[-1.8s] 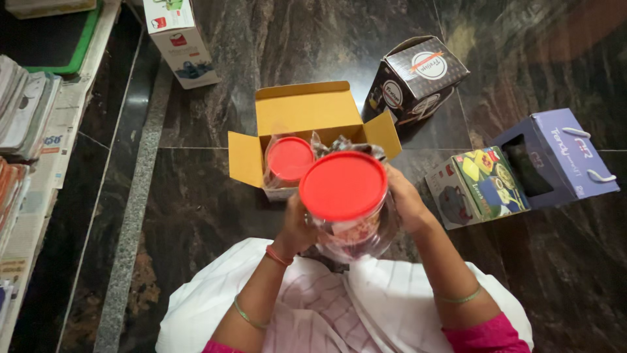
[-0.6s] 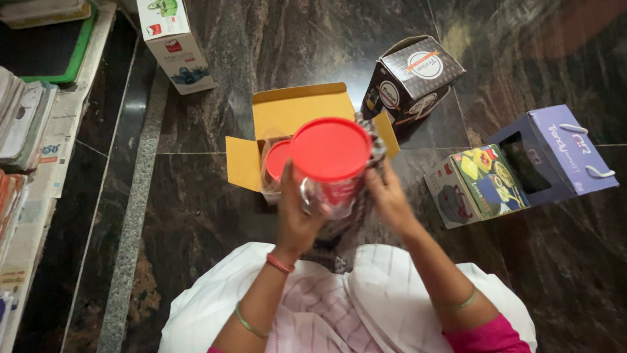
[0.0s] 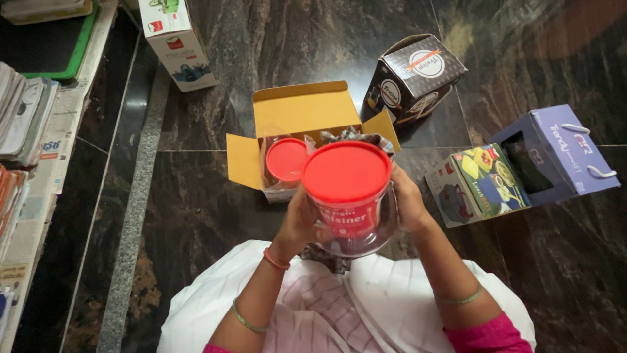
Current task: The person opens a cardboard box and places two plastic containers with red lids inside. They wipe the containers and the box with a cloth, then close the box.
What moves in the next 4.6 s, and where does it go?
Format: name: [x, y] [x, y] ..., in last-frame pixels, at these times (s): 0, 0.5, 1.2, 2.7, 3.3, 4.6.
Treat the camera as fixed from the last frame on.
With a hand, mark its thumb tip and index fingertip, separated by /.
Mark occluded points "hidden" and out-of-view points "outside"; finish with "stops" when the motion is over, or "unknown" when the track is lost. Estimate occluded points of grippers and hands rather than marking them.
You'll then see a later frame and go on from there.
clear plastic container with red lid: [348, 196] [301, 162] [334, 166] [305, 173] [334, 204] [320, 180]
checkered cloth: [367, 143] [339, 171] [373, 171] [336, 175] [365, 158] [360, 196]
left hand: [336, 235]/[328, 171] [313, 190]/[276, 160] [307, 190]/[293, 163] [309, 187]/[287, 160] [297, 219]/[298, 179] [330, 223]/[313, 188]
right hand: [397, 162]/[375, 158] [332, 202]/[343, 162] [383, 165]/[375, 141] [328, 206]/[332, 177] [381, 167]/[359, 151] [380, 157]/[343, 158]

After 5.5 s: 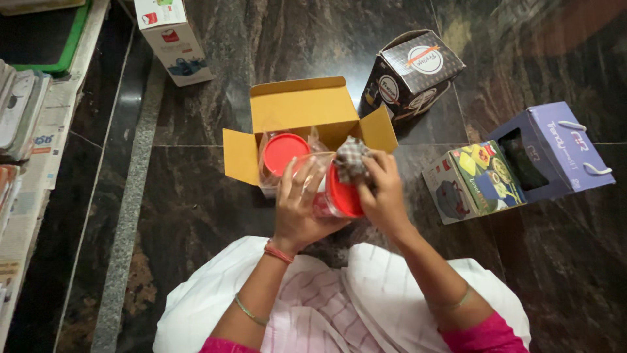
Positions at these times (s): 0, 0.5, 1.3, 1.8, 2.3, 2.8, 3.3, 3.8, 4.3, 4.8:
clear plastic container with red lid: [331, 186] [321, 175] [276, 154] [346, 157] [335, 142] [328, 143] stops
checkered cloth: [353, 159] [342, 195] [342, 223] stops
left hand: [352, 217]/[322, 166] [334, 208]/[297, 156] [301, 181]/[258, 149] [331, 200]/[300, 150] [295, 189]/[261, 157] [293, 193]/[271, 169] [290, 192]/[264, 165] [269, 170]/[260, 151] [283, 168]/[283, 167] [282, 166]/[271, 152]
right hand: [360, 179]/[359, 158] [361, 198]/[349, 184] [352, 194]/[357, 157] [359, 185]/[375, 131] [331, 168]/[355, 132] [327, 168]/[349, 144] [333, 166]/[338, 151] [315, 161]/[314, 155] [297, 156]/[295, 142] [290, 163]/[289, 158]

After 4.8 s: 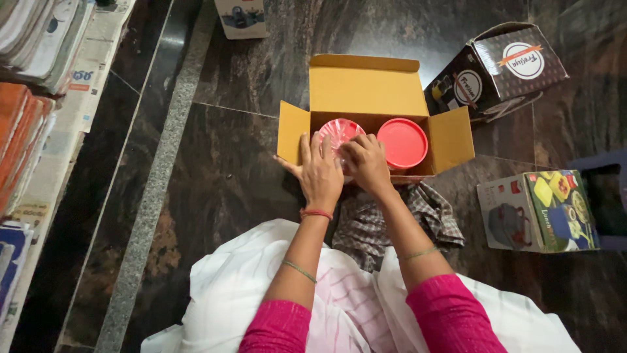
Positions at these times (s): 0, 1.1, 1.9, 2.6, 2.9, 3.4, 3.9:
left hand: [335, 157]/[327, 139] [295, 145]/[297, 145] [346, 169]/[334, 155] [350, 177]/[335, 156] [353, 176]/[330, 153] [363, 182]/[329, 155] [356, 175]/[330, 153]
right hand: [344, 155]/[343, 150] [345, 165]/[344, 156] [347, 161]/[349, 146] [355, 158]/[358, 130] [434, 151]/[439, 141] [444, 144]/[436, 141] [413, 138]/[430, 119]

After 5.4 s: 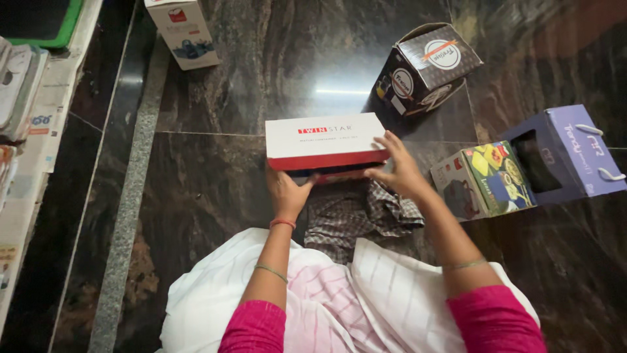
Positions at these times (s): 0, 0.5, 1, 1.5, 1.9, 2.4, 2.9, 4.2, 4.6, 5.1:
checkered cloth: [358, 216] [358, 216] [358, 216] [358, 216] [358, 216] [358, 216] [362, 218] [359, 133] [370, 169] [368, 196]
left hand: [319, 175]/[277, 153] [311, 178]/[276, 149] [306, 173]/[289, 157] [306, 172]/[294, 160] [306, 174]/[298, 168] [314, 178]/[301, 160] [327, 172]/[299, 150] [335, 182]/[304, 158] [332, 177]/[302, 154] [330, 177]/[302, 157]
right hand: [368, 171]/[378, 138] [375, 166]/[376, 145] [380, 163]/[378, 145] [381, 160]/[379, 144] [381, 160]/[378, 149] [372, 173]/[374, 144] [391, 205]/[391, 182] [334, 107]/[344, 89] [366, 135]/[368, 129] [369, 180]/[371, 176]

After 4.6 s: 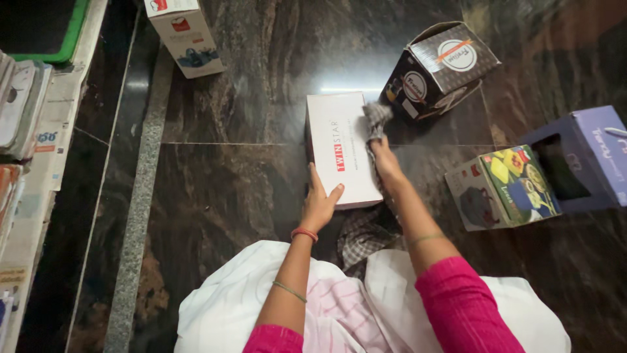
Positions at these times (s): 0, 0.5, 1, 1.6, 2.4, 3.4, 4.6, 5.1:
checkered cloth: [380, 176] [379, 205] [396, 226] [396, 226] [396, 226] [375, 178] [397, 168] [380, 205]
left hand: [341, 186]/[309, 163] [339, 186]/[309, 166] [357, 198]/[330, 167] [339, 193]/[328, 164] stops
right hand: [374, 140]/[375, 134] [378, 187]/[380, 182] [381, 187]/[386, 173] [366, 187]/[373, 158] [363, 183]/[372, 158] [348, 176]/[359, 147] [399, 124]/[390, 136] [403, 160]/[389, 161]

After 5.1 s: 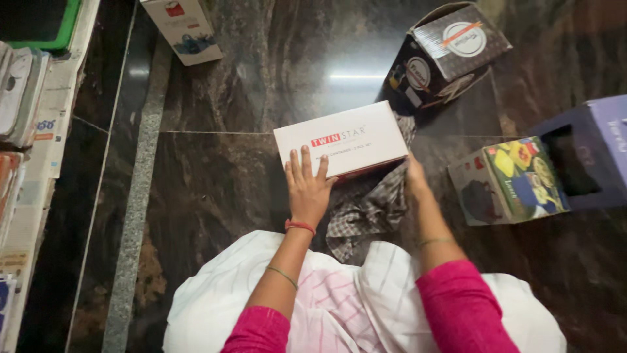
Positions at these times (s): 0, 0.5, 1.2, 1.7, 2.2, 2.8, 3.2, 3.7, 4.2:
checkered cloth: [382, 194] [390, 191] [380, 186] [365, 198] [366, 197] [376, 193] [370, 197] [373, 202] [374, 191]
white Twinstar cardboard box with yellow interior: [341, 144] [364, 147] [361, 139] [337, 131] [341, 130] [326, 154] [325, 146] [321, 141] [321, 139]
left hand: [337, 178]/[324, 155] [361, 208]/[359, 163] [367, 196]/[360, 157] [373, 157]/[342, 137] [371, 164]/[347, 138] [369, 215]/[361, 167] [376, 196]/[357, 151] [375, 185]/[354, 143] [363, 180]/[338, 141]
right hand: [406, 148]/[393, 149] [423, 148]/[417, 150] [404, 137]/[387, 136] [371, 159]/[360, 156] [352, 170]/[370, 144] [379, 160]/[388, 146] [391, 155]/[372, 156] [384, 155]/[380, 167] [364, 171]/[370, 150]

